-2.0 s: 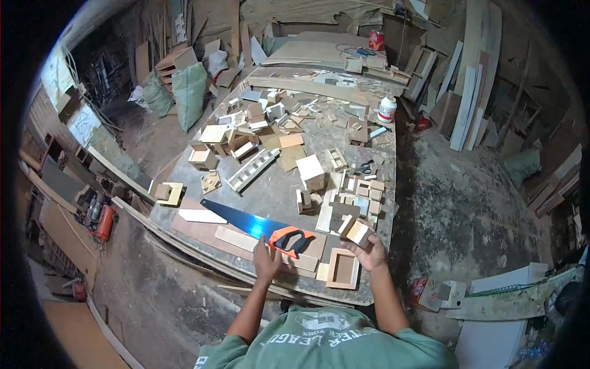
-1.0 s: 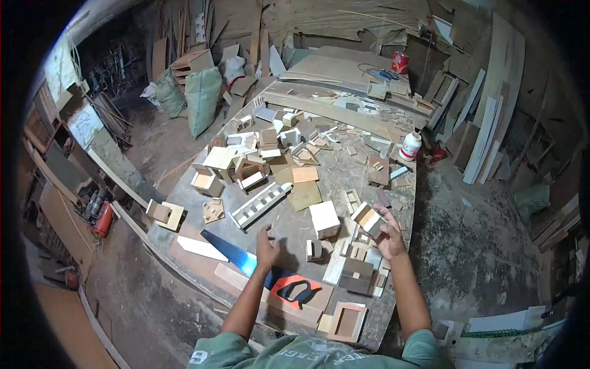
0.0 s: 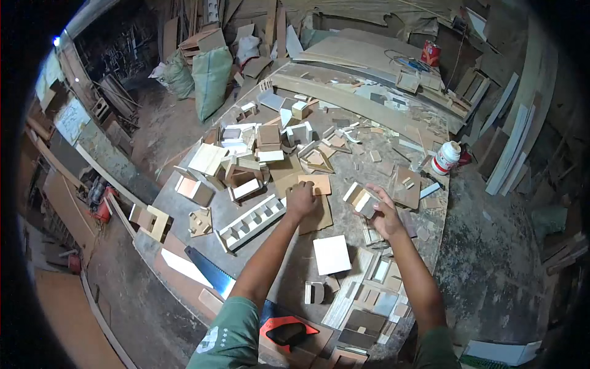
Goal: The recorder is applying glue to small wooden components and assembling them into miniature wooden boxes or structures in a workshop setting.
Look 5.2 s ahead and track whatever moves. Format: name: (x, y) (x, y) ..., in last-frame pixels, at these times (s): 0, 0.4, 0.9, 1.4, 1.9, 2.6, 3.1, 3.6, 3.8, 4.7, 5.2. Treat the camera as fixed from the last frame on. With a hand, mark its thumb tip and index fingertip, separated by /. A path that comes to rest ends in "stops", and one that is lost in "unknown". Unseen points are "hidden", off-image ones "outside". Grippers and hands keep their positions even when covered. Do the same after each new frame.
small wooden miniature chair: (362, 199) (345, 185) (341, 184) (342, 192) (323, 288) (362, 351) (385, 337) (369, 328) (370, 333) (374, 345) (361, 350)
tall narrow miniature wooden shelf: (252, 222) (252, 222) (255, 218) (244, 207) (228, 290) (227, 316) (252, 276) (239, 262) (247, 265) stops
left hand: (315, 197)/(310, 187) (294, 198)/(283, 185) (253, 239)/(239, 219) (250, 237)/(232, 221) (231, 296)/(262, 272) (258, 302)/(245, 287) (271, 272)/(247, 258) (265, 266)/(239, 257) (264, 266)/(237, 256) (241, 293)/(225, 280) (234, 333)/(230, 328)
right hand: (374, 205)/(367, 186) (359, 190)/(351, 169) (358, 190)/(347, 167) (365, 206)/(348, 167) (346, 314)/(340, 250) outside/(384, 319) (400, 352)/(402, 311) (391, 343)/(393, 307) (388, 347)/(390, 312) (394, 357)/(389, 326) (380, 360)/(374, 338)

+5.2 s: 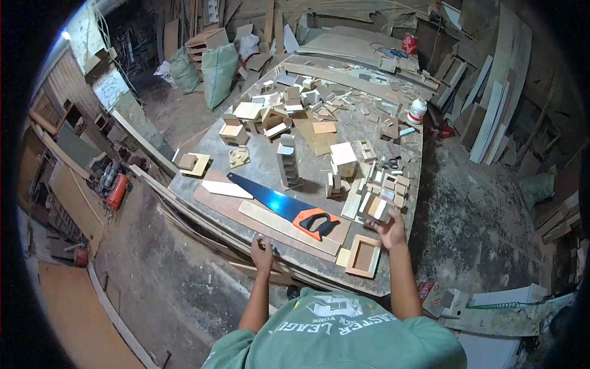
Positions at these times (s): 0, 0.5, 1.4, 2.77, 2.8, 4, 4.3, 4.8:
small wooden miniature chair: (375, 208) (365, 252) (442, 306) (456, 187) (455, 184) (427, 142) (420, 141) (419, 135)
left hand: (267, 242)/(263, 238) (278, 250)/(276, 247) (367, 302)/(363, 299) (407, 168)/(403, 168) (404, 162)/(401, 162) (371, 153)/(374, 153) (394, 164)/(391, 164) (403, 151)/(393, 144)
right hand: (391, 211)/(382, 199) (377, 256)/(371, 244) (451, 310)/(445, 300) (466, 185)/(456, 185) (465, 182)/(455, 182) (432, 135)/(425, 142) (423, 134)/(416, 140) (425, 128)/(417, 134)

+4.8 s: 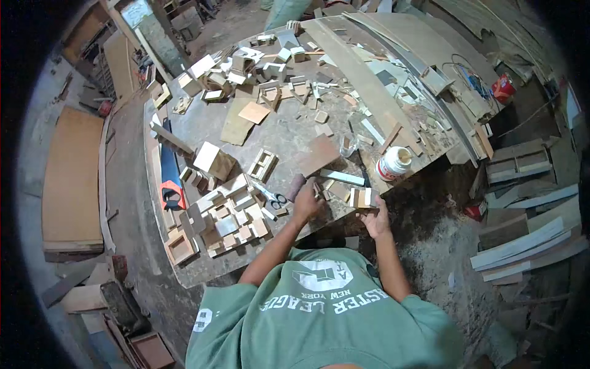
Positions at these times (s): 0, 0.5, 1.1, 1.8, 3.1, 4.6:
small wooden miniature chair: (363, 198) (367, 203) (367, 200) (361, 198) (344, 158) (368, 161)
miniature wooden furniture with brown panel: (317, 155) (317, 155) (321, 156) (278, 138) (306, 145) (308, 150)
left hand: (323, 198)/(317, 181) (306, 208)/(304, 198) (316, 181)/(303, 156) (258, 144)/(287, 139) (306, 163)/(294, 134) (305, 168)/(291, 138)
right hand: (380, 198)/(366, 196) (383, 205)/(369, 201) (381, 203)/(369, 198) (375, 200)/(363, 194) (356, 170)/(351, 145) (376, 168)/(380, 144)

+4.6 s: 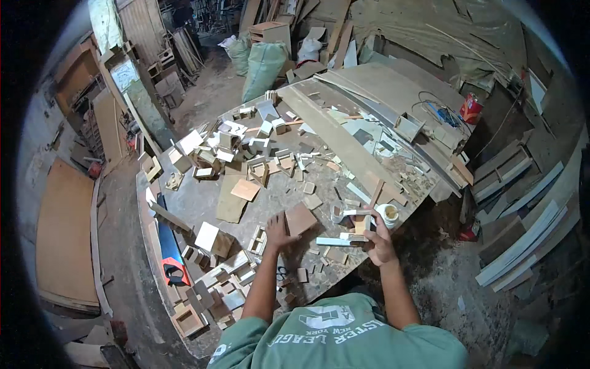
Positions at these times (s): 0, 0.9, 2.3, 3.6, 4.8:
small wooden miniature chair: (358, 226) (370, 159) (332, 142) (355, 162) (347, 164)
miniature wooden bench with white ends: (259, 146) (259, 146) (273, 151) (330, 168) (321, 167)
left hand: (299, 238)/(282, 212) (290, 220)/(277, 208) (260, 152)/(265, 148) (331, 169)/(323, 150) (322, 167)/(314, 147)
right hand: (366, 232)/(366, 208) (376, 159)/(371, 145) (335, 145)/(330, 129) (359, 172)/(361, 147) (358, 174)/(354, 148)

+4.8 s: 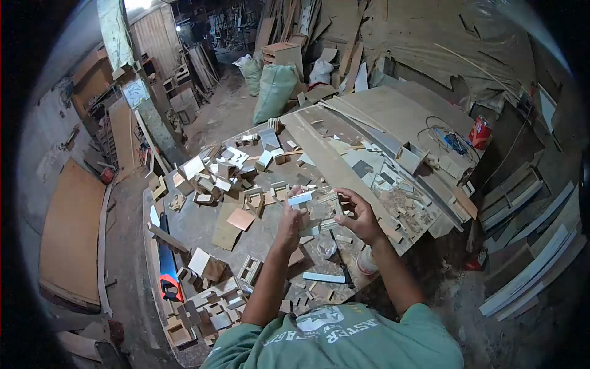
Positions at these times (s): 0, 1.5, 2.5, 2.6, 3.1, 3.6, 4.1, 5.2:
small wooden miniature chair: (326, 209) (332, 216) (317, 220) (317, 220) (317, 220) (314, 221) (312, 224) (319, 228)
miniature wooden bench with white ends: (301, 210) (298, 230) (301, 235) (302, 234) (302, 235) (297, 234) (294, 235) (297, 230)
left hand: (302, 210)/(298, 188) (275, 219)/(312, 219) (285, 222)/(307, 220) (286, 223)/(306, 221) (288, 221)/(307, 220) (281, 221)/(304, 218) (281, 220)/(301, 221) (271, 246)/(283, 201)
right hand: (336, 220)/(336, 192) (342, 231)/(338, 201) (321, 228)/(313, 209) (320, 229)/(312, 209) (320, 229)/(312, 208) (318, 229)/(311, 210) (320, 233)/(315, 214) (324, 240)/(321, 214)

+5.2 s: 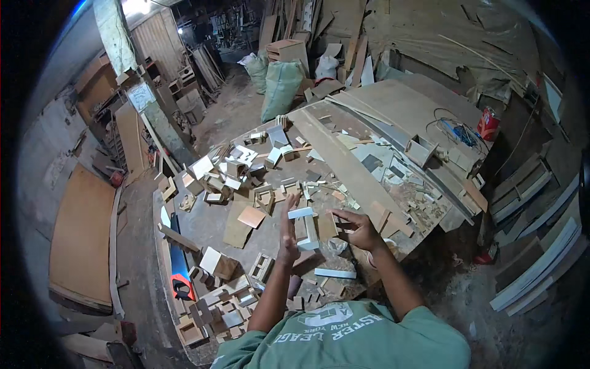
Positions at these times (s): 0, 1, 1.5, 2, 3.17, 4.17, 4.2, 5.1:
small wooden miniature chair: (326, 225) (320, 225) (319, 227) (332, 231) (315, 205) (299, 209) (299, 207) (317, 218)
miniature wooden bench with white ends: (304, 228) (301, 235) (296, 225) (313, 226) (291, 214) (294, 227) (294, 225) (300, 211)
left hand: (278, 245)/(289, 199) (281, 225)/(309, 215) (272, 210)/(296, 204) (304, 221)/(306, 182) (267, 199)/(303, 187) (274, 225)/(295, 208) (273, 224)/(296, 208) (298, 213)/(292, 195)
right hand: (332, 236)/(328, 211) (318, 233)/(318, 216) (324, 246)/(326, 216) (324, 245)/(332, 218) (310, 221)/(313, 188) (296, 211)/(294, 201) (297, 209)/(296, 200) (323, 226)/(319, 206)

